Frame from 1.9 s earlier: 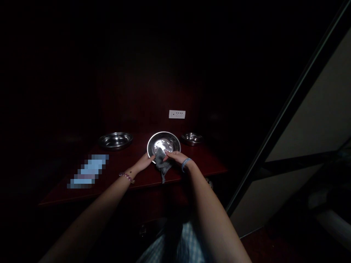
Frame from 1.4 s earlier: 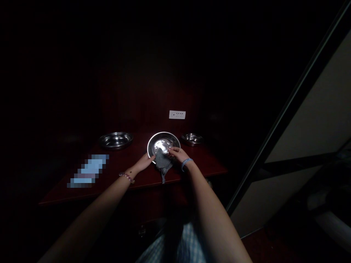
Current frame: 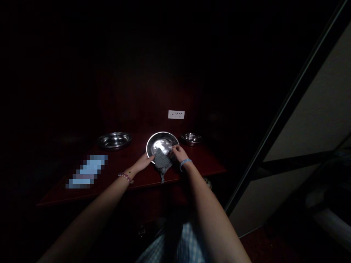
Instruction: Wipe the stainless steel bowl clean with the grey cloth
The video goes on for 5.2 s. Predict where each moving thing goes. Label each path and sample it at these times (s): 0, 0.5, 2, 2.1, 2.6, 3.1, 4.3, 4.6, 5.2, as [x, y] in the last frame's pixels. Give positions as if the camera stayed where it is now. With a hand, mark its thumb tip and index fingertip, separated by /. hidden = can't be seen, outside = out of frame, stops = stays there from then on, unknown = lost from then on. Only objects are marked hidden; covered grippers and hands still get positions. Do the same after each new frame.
grey cloth: [162, 161] [162, 162] [162, 158] [165, 157] [174, 148] [164, 158] [157, 158] [165, 156] [165, 156]
left hand: [156, 153]/[157, 149] [156, 153]/[157, 149] [155, 154]/[156, 151] [154, 154]/[156, 151] [154, 153]/[156, 147] [153, 152]/[155, 148] [152, 151]/[152, 144] stops
right hand: [170, 147]/[172, 149] [170, 148]/[172, 151] [159, 171]/[155, 158] [165, 170]/[160, 159] [172, 158]/[168, 150] [156, 173]/[157, 159] [149, 168]/[153, 157] [162, 159]/[164, 161] [164, 157]/[167, 155]

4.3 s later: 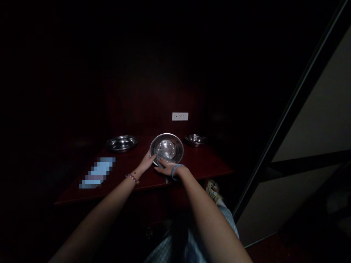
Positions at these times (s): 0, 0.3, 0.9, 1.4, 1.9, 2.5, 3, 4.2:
grey cloth: [162, 160] [170, 158] [170, 158] [169, 158] [169, 159] [165, 161] stops
right hand: [154, 169]/[158, 159] [167, 161]/[169, 163] [169, 159]/[172, 157] [169, 160]/[172, 158] [169, 161]/[171, 157] [164, 163]/[166, 163] [157, 165]/[156, 160] [156, 165]/[161, 157]

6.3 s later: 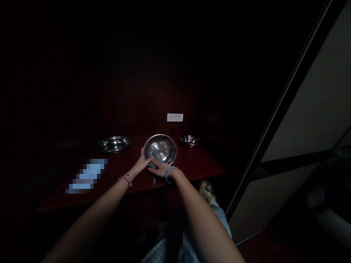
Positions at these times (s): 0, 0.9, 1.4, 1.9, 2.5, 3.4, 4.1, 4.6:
grey cloth: hidden [171, 147] [160, 164] [161, 161] stops

